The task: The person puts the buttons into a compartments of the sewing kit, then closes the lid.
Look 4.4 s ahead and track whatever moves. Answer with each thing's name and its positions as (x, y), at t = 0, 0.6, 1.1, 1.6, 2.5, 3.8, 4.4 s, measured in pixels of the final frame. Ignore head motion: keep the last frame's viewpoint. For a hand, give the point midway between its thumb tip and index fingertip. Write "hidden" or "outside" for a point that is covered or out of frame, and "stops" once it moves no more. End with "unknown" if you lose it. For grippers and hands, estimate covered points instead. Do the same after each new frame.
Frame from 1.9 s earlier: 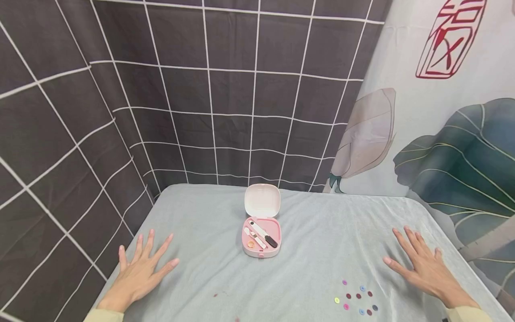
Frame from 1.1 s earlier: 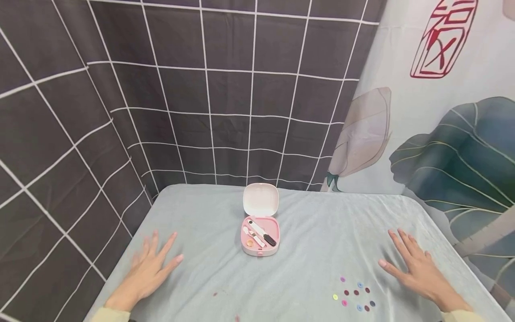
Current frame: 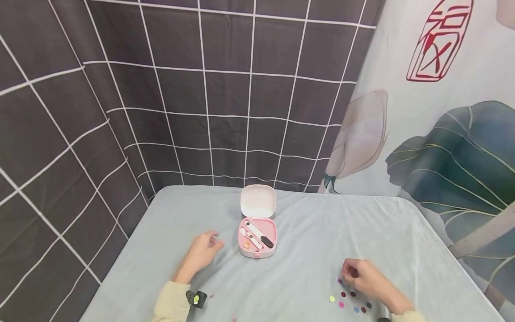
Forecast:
purple button: (340, 281) hidden hidden hidden (332, 269) (270, 221) hidden
left hand: (224, 239) (241, 236) stops
right hand: (348, 278) (343, 286) (345, 287) (346, 288) (336, 273) (273, 228) (263, 225)

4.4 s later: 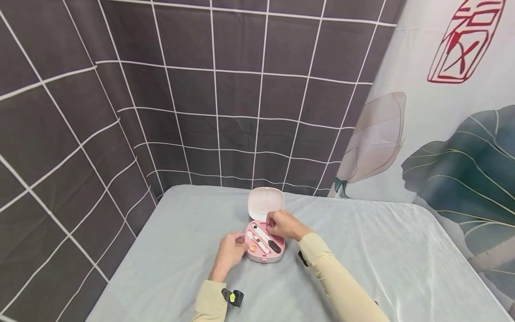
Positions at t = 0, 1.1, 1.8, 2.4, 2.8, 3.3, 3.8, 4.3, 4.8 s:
light blue button: hidden hidden hidden (368, 296) (368, 296) (368, 298) (368, 299) (367, 298) (356, 280)
right hand: (271, 229) (276, 230) (339, 255) (373, 293) (375, 305) (376, 305) (377, 304) (375, 304) (364, 285)

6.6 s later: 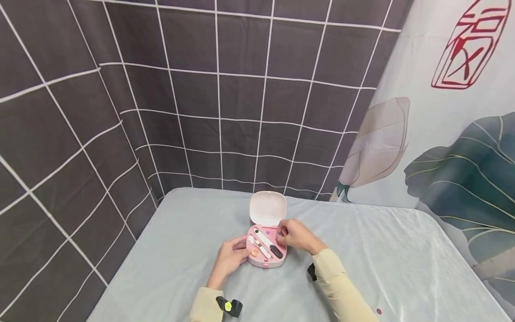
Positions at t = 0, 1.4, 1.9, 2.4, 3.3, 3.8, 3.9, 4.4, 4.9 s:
dark red button: hidden hidden hidden (380, 311) (380, 310) (380, 309) (380, 309) (372, 305) (335, 275)
right hand: (282, 239) (298, 244) (336, 265) (369, 293) (387, 318) (386, 318) (387, 319) (378, 312) (341, 282)

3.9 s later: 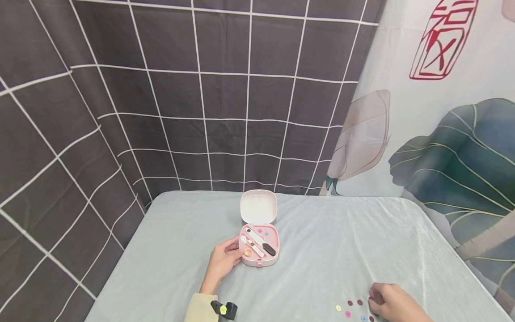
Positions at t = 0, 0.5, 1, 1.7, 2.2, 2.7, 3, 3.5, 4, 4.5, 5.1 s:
dark red button: (371, 298) (364, 294) (327, 268) (289, 243) (276, 237) (271, 238) stops
right hand: (378, 306) (369, 301) (333, 274) (295, 249) (280, 242) (276, 243) (276, 243) (296, 247) (330, 270) (372, 299) (363, 307)

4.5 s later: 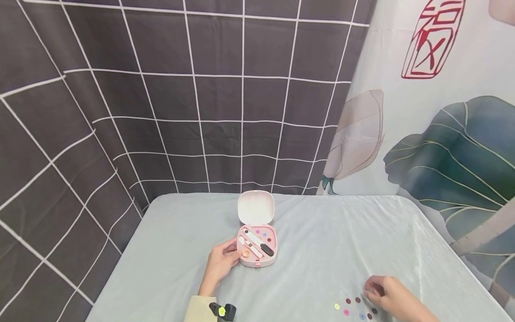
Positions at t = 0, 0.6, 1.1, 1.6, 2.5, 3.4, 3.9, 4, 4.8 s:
dark maroon button: (358, 300) (357, 299) (358, 299) (358, 300) (350, 288) (293, 246) (274, 235) (272, 235) (268, 233)
right hand: (369, 297) (361, 305) (362, 307) (363, 307) (357, 294) (299, 252) (278, 240) stops

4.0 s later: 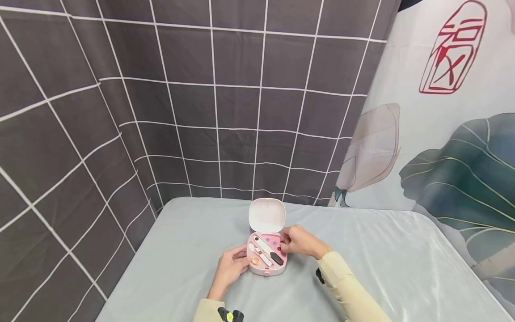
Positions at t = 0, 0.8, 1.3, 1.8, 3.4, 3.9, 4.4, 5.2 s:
yellow button: (347, 321) (347, 321) (347, 321) (347, 321) outside outside (347, 321) (302, 260)
right hand: (286, 247) (286, 246) (311, 260) (338, 283) outside unknown

